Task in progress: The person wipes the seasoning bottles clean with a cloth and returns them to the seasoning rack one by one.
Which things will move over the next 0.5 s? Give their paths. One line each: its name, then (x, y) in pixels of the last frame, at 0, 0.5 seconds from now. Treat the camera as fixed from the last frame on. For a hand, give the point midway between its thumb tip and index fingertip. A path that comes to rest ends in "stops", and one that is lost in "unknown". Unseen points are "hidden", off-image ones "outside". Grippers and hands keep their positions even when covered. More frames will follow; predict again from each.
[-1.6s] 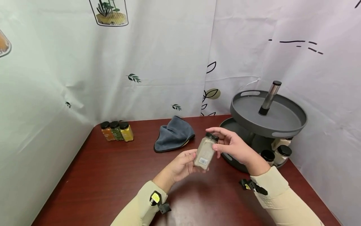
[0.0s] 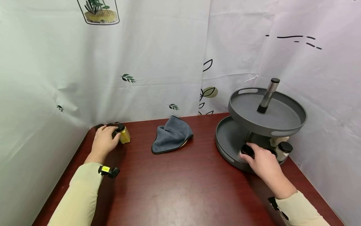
beige seasoning bottle: (246, 153) (263, 159)
right hand: (244, 151) (262, 156)

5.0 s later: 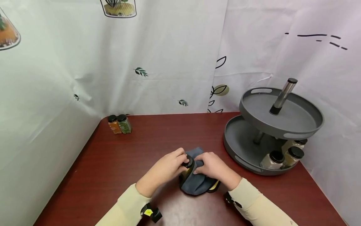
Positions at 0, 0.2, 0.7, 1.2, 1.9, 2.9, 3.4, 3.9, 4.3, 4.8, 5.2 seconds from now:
yellow seasoning bottle: (187, 167) (188, 167) (188, 163) (188, 166) (189, 162) (180, 153) (186, 156) (181, 152) (176, 151) (181, 154) (195, 172)
blue-gray cleaning cloth: (197, 177) (197, 177) (198, 175) (197, 178) (198, 177) (191, 161) (198, 165) (197, 159) (187, 127) (191, 136) (191, 136)
left hand: (185, 168) (185, 168) (186, 166) (187, 167) (185, 166) (172, 150) (171, 151) (166, 149) (158, 148) (164, 148) (179, 153)
right hand: (191, 171) (191, 170) (192, 168) (192, 171) (193, 171) (189, 163) (194, 162) (198, 145) (186, 131) (178, 135) (186, 165)

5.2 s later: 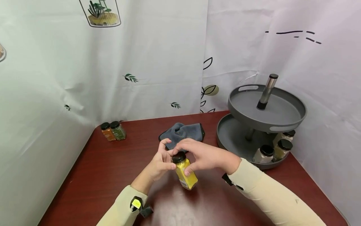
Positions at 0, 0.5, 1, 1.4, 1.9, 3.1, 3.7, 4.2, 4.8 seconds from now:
yellow seasoning bottle: (185, 171) (225, 139) (243, 149) (249, 152) (256, 156) stops
green seasoning bottle: (118, 131) (118, 131) (118, 131) (119, 131) (135, 141) (166, 165) (171, 164) stops
blue-gray cleaning cloth: (182, 134) (182, 134) (182, 134) (182, 134) (182, 134) (182, 165) (188, 163) (187, 168) (185, 175)
left hand: (170, 154) (140, 136) (97, 128) (108, 127) (131, 137) (172, 162) (171, 160) (168, 162) (170, 164)
right hand: (176, 166) (219, 140) (241, 148) (248, 154) (201, 142) (173, 153) (181, 149) unknown

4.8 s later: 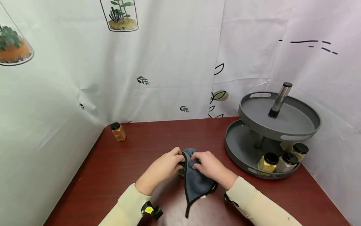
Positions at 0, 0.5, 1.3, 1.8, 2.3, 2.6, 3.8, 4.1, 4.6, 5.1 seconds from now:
green seasoning bottle: (182, 168) (184, 168) (184, 167) (185, 168) (182, 164) (176, 153) (184, 150) (180, 145) (196, 173) (201, 157)
blue-gray cleaning cloth: (197, 178) (199, 179) (196, 181) (196, 184) (197, 184) (195, 174) (205, 165) (206, 173) (205, 178) (205, 178)
left hand: (181, 167) (181, 167) (181, 165) (183, 167) (182, 167) (169, 152) (173, 153) (168, 143) (187, 153) (198, 154)
right hand: (189, 165) (191, 168) (190, 171) (191, 176) (190, 176) (192, 166) (197, 160) (195, 152) (193, 154) (199, 151)

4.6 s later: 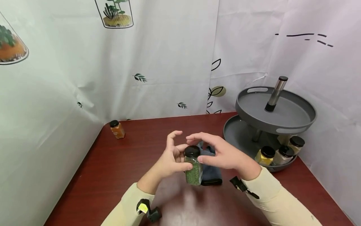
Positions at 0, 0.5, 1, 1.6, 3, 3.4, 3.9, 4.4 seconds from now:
green seasoning bottle: (193, 166) (198, 151) (237, 140) (240, 146) (263, 157) stops
orange seasoning bottle: (117, 129) (117, 129) (117, 129) (115, 129) (175, 157) (179, 165) (185, 166) (186, 165)
blue-gray cleaning cloth: (210, 170) (210, 170) (210, 170) (210, 170) (191, 166) (185, 168) (195, 163) (192, 174)
left hand: (184, 148) (195, 149) (108, 125) (105, 131) (173, 156) (184, 165) (185, 166) (183, 169)
right hand: (190, 148) (196, 146) (233, 140) (237, 145) (193, 160) (186, 158) (197, 153) (192, 167)

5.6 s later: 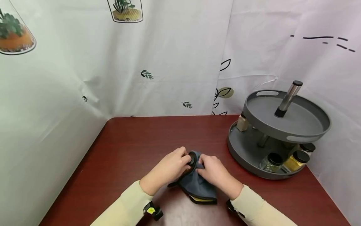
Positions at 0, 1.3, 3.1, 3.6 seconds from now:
orange seasoning bottle: (191, 161) (191, 163) (197, 140) (223, 132)
blue-gray cleaning cloth: (197, 182) (198, 187) (191, 159) (202, 154)
left hand: (187, 168) (191, 169) (177, 138) (221, 121)
right hand: (195, 171) (197, 173) (184, 146) (197, 184)

